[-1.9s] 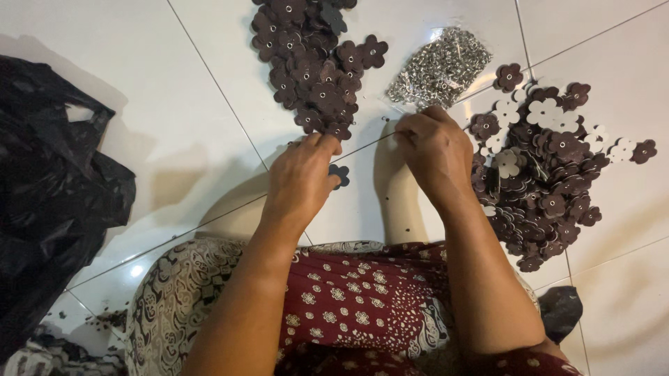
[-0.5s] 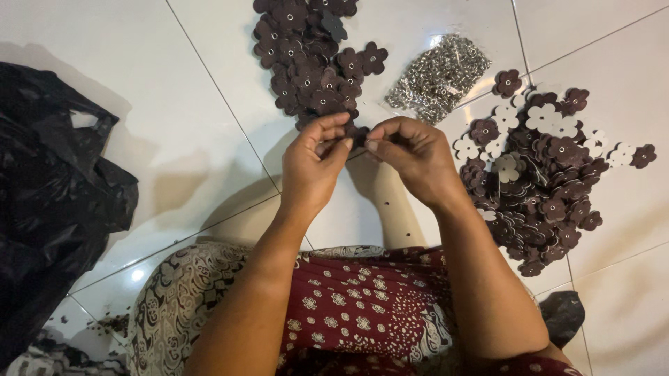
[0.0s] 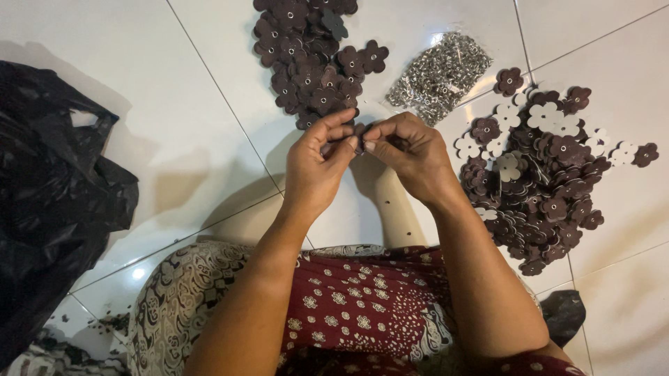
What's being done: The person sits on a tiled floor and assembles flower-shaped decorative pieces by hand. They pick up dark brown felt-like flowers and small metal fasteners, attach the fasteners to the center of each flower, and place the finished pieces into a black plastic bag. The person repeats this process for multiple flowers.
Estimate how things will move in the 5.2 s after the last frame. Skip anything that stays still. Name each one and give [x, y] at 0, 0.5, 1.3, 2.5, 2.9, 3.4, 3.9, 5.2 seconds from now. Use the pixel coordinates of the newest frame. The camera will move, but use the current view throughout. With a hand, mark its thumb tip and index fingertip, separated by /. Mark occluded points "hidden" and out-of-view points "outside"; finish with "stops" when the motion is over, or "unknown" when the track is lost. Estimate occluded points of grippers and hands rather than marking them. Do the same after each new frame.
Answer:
large crumpled black plastic bag: [60, 178] [60, 178] [60, 178] [60, 178] [60, 178] [60, 178] [60, 178] [79, 234]
dark brown felt flower: [358, 138] [364, 136] [349, 170] hidden hidden hidden hidden hidden
left hand: [356, 139]/[353, 110] [360, 148]/[360, 119] [351, 185]/[346, 162] [313, 120]/[311, 106] [310, 126]/[299, 122] [319, 127]/[305, 108] [325, 127]/[305, 108] [4, 188]/outside
right hand: [370, 145]/[369, 141] [372, 143]/[380, 133] [362, 185]/[359, 171] [467, 138]/[471, 131] [463, 134]/[469, 133] [471, 122]/[473, 124] [423, 103]/[436, 94] [391, 110]/[429, 57]

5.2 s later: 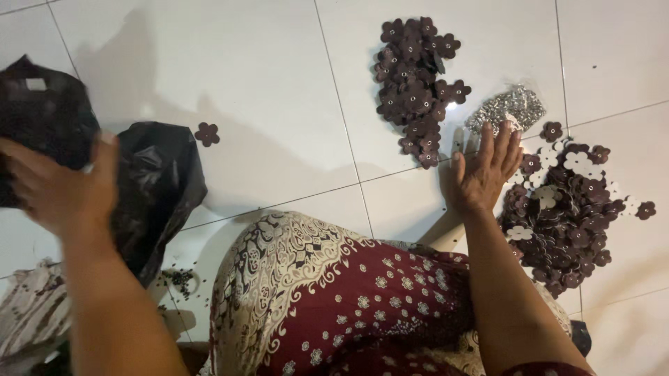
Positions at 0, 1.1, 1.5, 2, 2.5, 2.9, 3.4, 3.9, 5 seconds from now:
large crumpled black plastic bag: [146, 193] [109, 199] stops
dark brown felt flower: [207, 134] [267, 131] [408, 188] [405, 165] [406, 161] [404, 159] [402, 164] [394, 166] [402, 167]
left hand: [108, 135]/outside [294, 132]/[282, 121] [428, 185]/[426, 174] [412, 159]/[415, 148] [407, 160]/[408, 148] [409, 157]/[412, 148] [406, 162]/[409, 152] [396, 168]/[397, 158] [410, 174]/[410, 151]
right hand: [452, 137]/[490, 102] [458, 141]/[462, 122] [481, 145]/[482, 134] [458, 154]/[460, 148] [421, 169]/[419, 157] [421, 169]/[421, 157] [415, 170]/[421, 162] [410, 170]/[412, 156] [413, 173]/[418, 147]

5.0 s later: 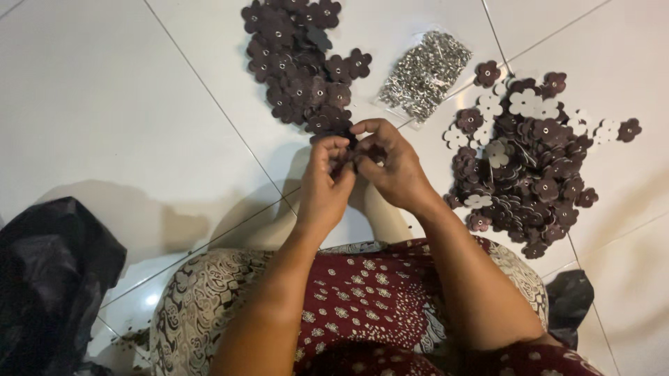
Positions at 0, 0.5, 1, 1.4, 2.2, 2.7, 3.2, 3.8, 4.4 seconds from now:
large crumpled black plastic bag: [54, 280] [54, 280] [78, 250] [100, 168] [153, 168] [135, 169] [108, 158] [27, 205] [27, 205]
left hand: [354, 162]/[346, 137] [293, 126]/[258, 98] [124, 256]/[4, 219] [101, 158]/[38, 141] [256, 209]/[239, 199] [218, 206]/[174, 176] [130, 113]/[118, 90] [87, 367]/[74, 358] [82, 323]/[69, 315]
right hand: [358, 159]/[354, 129] [373, 128]/[381, 105] [380, 122]/[379, 108] [384, 116]/[382, 101] [392, 116]/[391, 101] [392, 116]/[391, 102] [390, 111]/[387, 97] [395, 113]/[392, 101] [386, 113]/[383, 100]

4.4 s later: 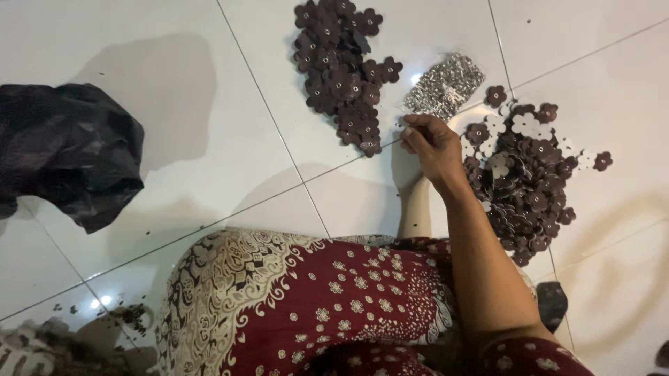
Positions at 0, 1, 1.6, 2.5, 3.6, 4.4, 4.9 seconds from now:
small black plastic bag: hidden [69, 229] [353, 164] [364, 166] [312, 161] [288, 138] [314, 144]
left hand: [57, 299]/[43, 288] [119, 232]/[104, 208] [335, 160]/[338, 143] [362, 164]/[362, 135] [279, 147]/[256, 138] [254, 98]/[249, 64] [316, 190]/[278, 101]
right hand: [400, 121]/[398, 110] [386, 135]/[387, 127] [377, 161]/[365, 148] [380, 156]/[386, 149] [371, 136]/[390, 100] [333, 62]/[331, 35] [322, 203]/[336, 149]

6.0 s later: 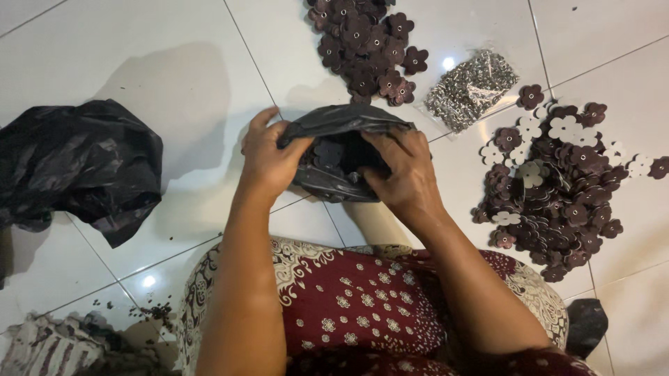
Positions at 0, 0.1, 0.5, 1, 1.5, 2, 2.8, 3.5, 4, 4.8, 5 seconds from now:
small black plastic bag: [343, 151] [346, 152] [351, 162] [342, 162] [353, 163] [353, 161] [341, 171] [342, 167] [339, 166] [354, 179] [351, 178]
bunch of dark felt flowers: [334, 157] [335, 156] [343, 165] [352, 164] [370, 165] [370, 170] [372, 180] [344, 172] [339, 169] hidden hidden
left hand: [319, 128]/[301, 119] [314, 128]/[309, 120] [317, 144]/[327, 137] [324, 151]/[326, 142] [337, 180]/[328, 133] [333, 158]/[328, 130] [323, 123]/[298, 97] [324, 159]/[284, 116] [322, 153]/[311, 147] [341, 189]/[331, 168] [310, 158]/[288, 129]
right hand: [366, 173]/[369, 131] [364, 170]/[362, 141] [343, 196]/[358, 145] [364, 183]/[359, 154] [395, 143]/[386, 143] [384, 157]/[376, 149] [372, 161]/[373, 160] [369, 169]/[367, 151] [361, 173]/[356, 152] [408, 154]/[399, 140] [416, 135]/[414, 126]

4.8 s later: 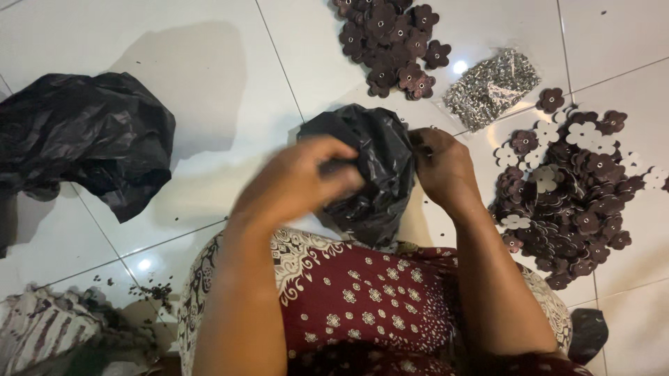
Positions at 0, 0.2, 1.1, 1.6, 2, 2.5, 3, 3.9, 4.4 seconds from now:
small black plastic bag: [363, 172] [359, 172] [349, 176] [337, 158] [339, 152] [340, 144] [289, 107] [92, 115] [144, 84]
dark grey-backed felt flower: hidden hidden hidden hidden hidden hidden hidden [371, 156] [390, 144]
left hand: [350, 181]/[341, 160] [321, 148]/[301, 118] [333, 192]/[319, 183] [298, 136]/[286, 121] [303, 167]/[287, 145] [294, 182]/[275, 174] [172, 66]/[181, 116] outside/[2, 201] [230, 99]/[186, 71]
right hand: [419, 151]/[411, 137] [429, 132]/[427, 123] [397, 163]/[395, 154] [364, 202]/[372, 170] [392, 172]/[395, 171] [424, 125]/[422, 110] [397, 149]/[399, 133] [357, 160]/[360, 136] [391, 143]/[391, 137]

